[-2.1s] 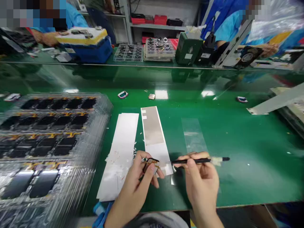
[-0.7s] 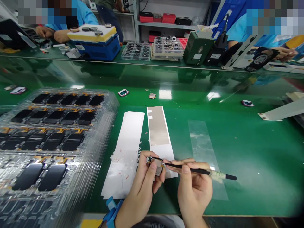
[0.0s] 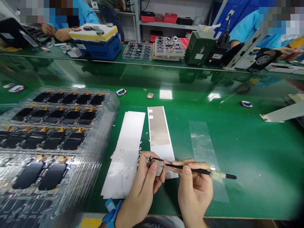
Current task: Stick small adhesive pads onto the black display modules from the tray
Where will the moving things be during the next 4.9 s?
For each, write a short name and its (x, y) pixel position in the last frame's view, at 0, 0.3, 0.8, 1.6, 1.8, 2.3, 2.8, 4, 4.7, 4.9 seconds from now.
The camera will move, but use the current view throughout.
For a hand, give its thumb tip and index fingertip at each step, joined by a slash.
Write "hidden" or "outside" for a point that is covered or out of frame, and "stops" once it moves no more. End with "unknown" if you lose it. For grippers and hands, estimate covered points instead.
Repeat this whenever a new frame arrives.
black tweezers with taped grip: (199, 171) (199, 171) (199, 173) (232, 176) (227, 184) (221, 184) (224, 183) (224, 197) (215, 186) (215, 185)
black display module: (157, 165) (157, 165) (155, 166) (162, 168) (173, 179) (180, 185) (180, 185) (165, 168) stops
left hand: (155, 158)/(160, 163) (154, 159)/(159, 163) (156, 158)/(157, 165) (162, 163)/(165, 170) (178, 177)/(181, 179) (182, 185)/(186, 189) (183, 185)/(186, 188) (168, 167)/(175, 149) (167, 167)/(170, 143) (167, 166)/(170, 144)
right hand: (186, 165)/(188, 168) (185, 165)/(188, 168) (185, 167)/(187, 170) (210, 173)/(219, 174) (205, 181)/(208, 179) (201, 181)/(204, 179) (206, 180)/(209, 179) (190, 180)/(200, 187) (188, 172)/(196, 177) (187, 172)/(195, 177)

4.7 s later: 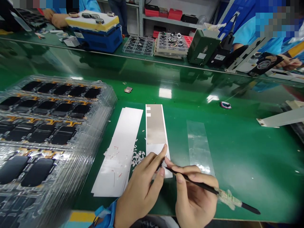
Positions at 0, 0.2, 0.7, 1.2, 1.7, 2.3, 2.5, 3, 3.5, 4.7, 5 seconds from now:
black tweezers with taped grip: (210, 189) (210, 189) (209, 191) (211, 191) (225, 195) (219, 223) (205, 225) (173, 186) (192, 96) (168, 145) (171, 148)
black display module: hidden hidden hidden hidden hidden hidden hidden hidden (188, 97) (208, 98) (208, 98)
left hand: (162, 166)/(166, 143) (161, 166)/(166, 144) (160, 167)/(165, 143) (161, 166)/(168, 145) (159, 167)/(166, 146) (160, 170)/(169, 150) (161, 171)/(171, 151) (154, 164)/(159, 145) (153, 157)/(144, 137) (148, 159)/(146, 148) (149, 159)/(145, 147)
right hand: (183, 173)/(191, 180) (182, 173)/(190, 179) (179, 174)/(187, 180) (183, 174)/(191, 180) (195, 177)/(189, 176) outside/(186, 203) outside/(184, 207) (170, 182)/(165, 176) (186, 97)/(189, 94) (165, 142)/(172, 143) (169, 141)/(173, 143)

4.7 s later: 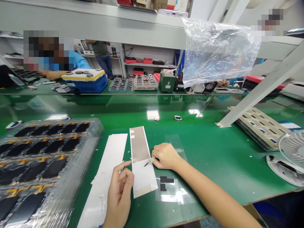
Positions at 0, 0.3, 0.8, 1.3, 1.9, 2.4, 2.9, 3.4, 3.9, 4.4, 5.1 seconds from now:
black tweezers with taped grip: (153, 160) (154, 161) (158, 152) (162, 168) (165, 149) (182, 146) (178, 146) (176, 144) (177, 145) (174, 146) (168, 149)
black display module: (7, 211) (7, 211) (7, 211) (7, 211) (7, 211) (7, 211) (7, 211) (7, 211) (7, 211) outside (126, 189)
left hand: (131, 170)/(130, 164) (131, 170)/(129, 163) (129, 166)/(116, 153) (129, 165)/(117, 153) (129, 165)/(116, 152) (130, 165)/(117, 152) (131, 164)/(116, 152) (134, 166)/(118, 152) (133, 183)/(125, 159) outside (130, 185)/(133, 191)
right hand: (150, 158)/(156, 157) (152, 155)/(157, 157) (152, 151)/(143, 144) (157, 164)/(158, 162) (163, 145)/(161, 127) (180, 133)/(173, 141) (175, 136)/(168, 143) (174, 136)/(162, 136) (173, 134)/(161, 129) unknown

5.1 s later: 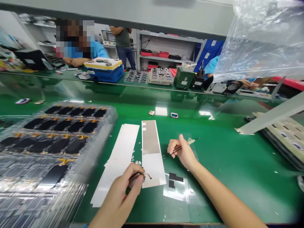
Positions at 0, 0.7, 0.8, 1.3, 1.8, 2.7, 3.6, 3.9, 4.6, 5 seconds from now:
black tweezers with taped grip: (183, 147) (186, 165) (187, 179) (166, 184) (165, 188) (172, 173) (175, 174) (176, 176) (182, 164) (191, 188)
black display module: (136, 177) (140, 173) (141, 174) (142, 173) (143, 175) (144, 176) (146, 174) (146, 174) (150, 180) (156, 204)
left hand: (142, 175)/(144, 182) (143, 168)/(145, 171) (143, 168)/(146, 171) (144, 169)/(147, 171) (146, 171)/(148, 174) (146, 173)/(147, 176) (147, 172)/(149, 171) (147, 170)/(149, 174) (151, 180)/(152, 179) (149, 204)/(159, 197)
right hand: (180, 134)/(171, 154) (162, 159)/(163, 160) (162, 163)/(157, 164) (154, 171)/(150, 169) (152, 169)/(147, 168) (151, 164)/(148, 169) (150, 171)/(153, 175) (149, 175)/(153, 175) (161, 155)/(160, 157) (167, 185)/(173, 188)

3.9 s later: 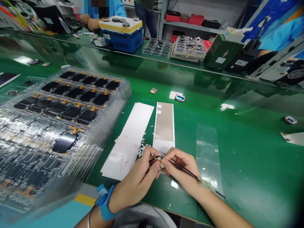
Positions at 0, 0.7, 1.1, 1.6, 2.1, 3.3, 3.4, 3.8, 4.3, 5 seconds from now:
black tweezers with taped grip: (192, 175) (206, 166) (208, 192) (206, 186) (208, 197) (201, 197) (201, 197) (201, 197) (201, 197) (225, 182)
black display module: (156, 160) (159, 167) (161, 189) (161, 177) (163, 169) (163, 168) (162, 167) (163, 168) (163, 168) (170, 177)
left hand: (158, 159)/(160, 162) (161, 169)/(162, 170) (155, 190)/(166, 187) (157, 180)/(162, 181) (163, 159)/(164, 164) (163, 156)/(163, 163) (163, 156)/(163, 162) (163, 157)/(164, 164) (165, 158)/(165, 165) (173, 178)/(175, 180)
right hand: (160, 164)/(164, 165) (178, 147)/(175, 149) (178, 178)/(184, 183) (177, 172)/(183, 174) (180, 177)/(182, 178) (178, 174)/(179, 178) (179, 175)/(180, 179) (177, 174)/(179, 178) (177, 175)/(178, 178) (200, 182)/(198, 188)

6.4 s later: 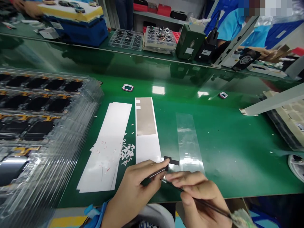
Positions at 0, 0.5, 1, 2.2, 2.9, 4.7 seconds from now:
black tweezers with taped grip: (209, 205) (199, 186) (193, 175) (190, 179) (193, 173) (183, 159)
black display module: (155, 174) (149, 163) (148, 157) (148, 156) (148, 160) (149, 85)
black display module: (9, 171) (9, 171) (9, 171) (9, 171) (9, 171) (59, 192)
left hand: (160, 173)/(173, 163) (152, 163)/(162, 144) (152, 163)/(155, 138) (151, 161)/(154, 138) (151, 163)/(157, 140) (53, 190)/(65, 194)
right hand: (187, 194)/(186, 193) (176, 172)/(179, 176) (168, 163)/(172, 167) (166, 165)/(169, 168) (172, 163)/(177, 166) (155, 163)/(152, 162)

